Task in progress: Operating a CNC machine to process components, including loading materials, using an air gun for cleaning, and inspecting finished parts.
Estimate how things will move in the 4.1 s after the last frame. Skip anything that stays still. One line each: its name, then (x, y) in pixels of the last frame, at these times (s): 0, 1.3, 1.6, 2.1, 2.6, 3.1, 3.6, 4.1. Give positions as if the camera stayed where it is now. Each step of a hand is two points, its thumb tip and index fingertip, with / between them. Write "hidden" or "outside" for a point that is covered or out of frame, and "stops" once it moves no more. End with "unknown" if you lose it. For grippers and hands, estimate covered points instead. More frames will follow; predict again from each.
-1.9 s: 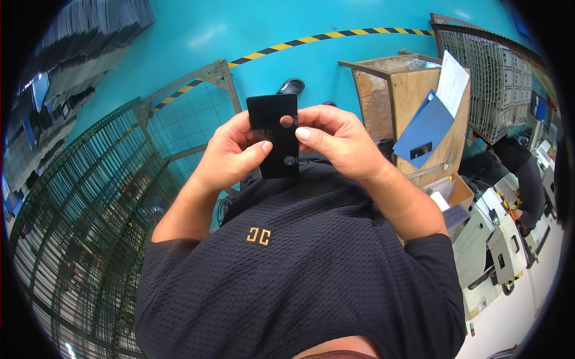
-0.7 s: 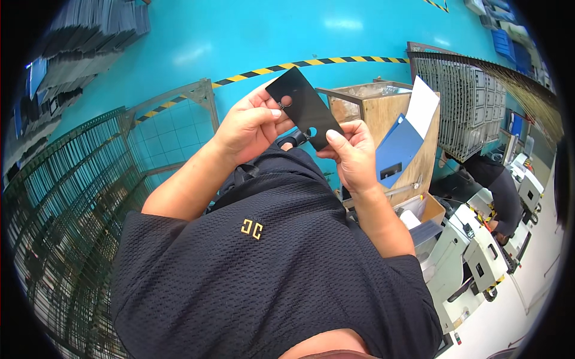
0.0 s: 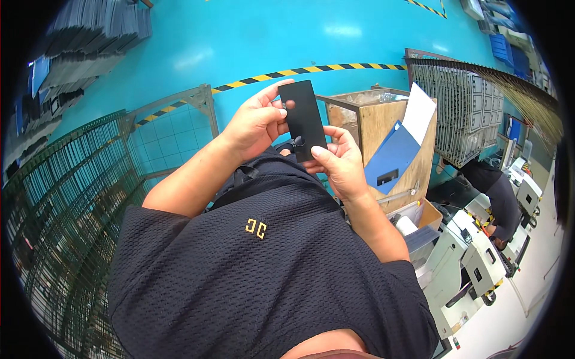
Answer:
black rectangular plate with two holes: (303, 120) (358, 184) (356, 236) (322, 268) (310, 293) (306, 295) stops
left hand: (286, 112)/(295, 84) (368, 176)/(376, 172) (367, 238)/(369, 239) (332, 277)/(333, 274) (313, 300)/(311, 298) (313, 297)/(310, 296) (308, 298)/(306, 297) (308, 295)/(305, 294)
right hand: (316, 146)/(321, 134) (348, 219)/(354, 209) (304, 302)/(301, 298) outside outside outside outside outside

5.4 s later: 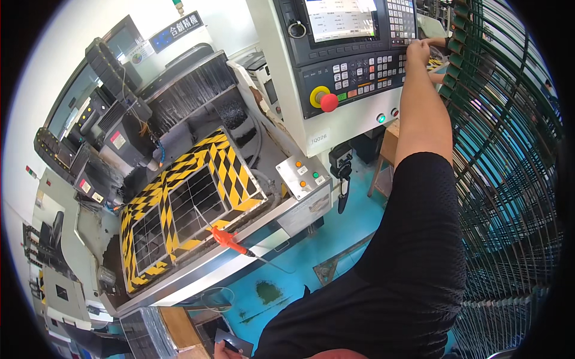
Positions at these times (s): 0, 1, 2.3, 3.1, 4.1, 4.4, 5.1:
black rectangular plate with two holes: (234, 343) (235, 340) (235, 333) (238, 328) (235, 310) (223, 305) (231, 306)
left hand: (225, 342)/(231, 347) (226, 335)/(236, 337) (225, 329)/(231, 327) (227, 323)/(227, 319) (225, 302)/(228, 299) (214, 296)/(216, 293) (221, 297)/(224, 293)
right hand: (412, 37)/(417, 39) (419, 44)/(415, 49) (420, 45)/(414, 51) (432, 56)/(426, 63) (382, 114)/(384, 108) (337, 328)/(346, 330) (384, 151)/(397, 141)

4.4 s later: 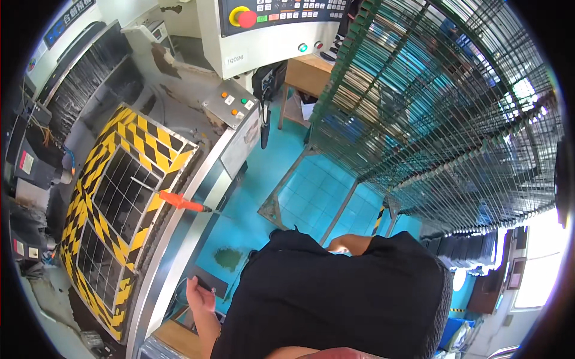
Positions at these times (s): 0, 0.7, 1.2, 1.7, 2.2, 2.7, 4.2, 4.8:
black rectangular plate with two holes: (209, 282) (219, 277) (227, 281) (234, 277) (260, 302) (282, 328) (234, 338) (218, 323)
left hand: (196, 277)/(195, 273) (203, 273)/(204, 267) (212, 280)/(212, 275) (221, 279)/(216, 275) (250, 306)/(244, 299) (273, 332)/(269, 329) (230, 345)/(227, 344) (211, 328)/(208, 324)
right hand: (321, 251)/(328, 250) (314, 57)/(322, 51) (346, 10)/(341, 15) (332, 25)/(335, 26) (256, 186)/(251, 177) (237, 144)/(234, 135) (154, 192)/(155, 188) (207, 151)/(205, 143)

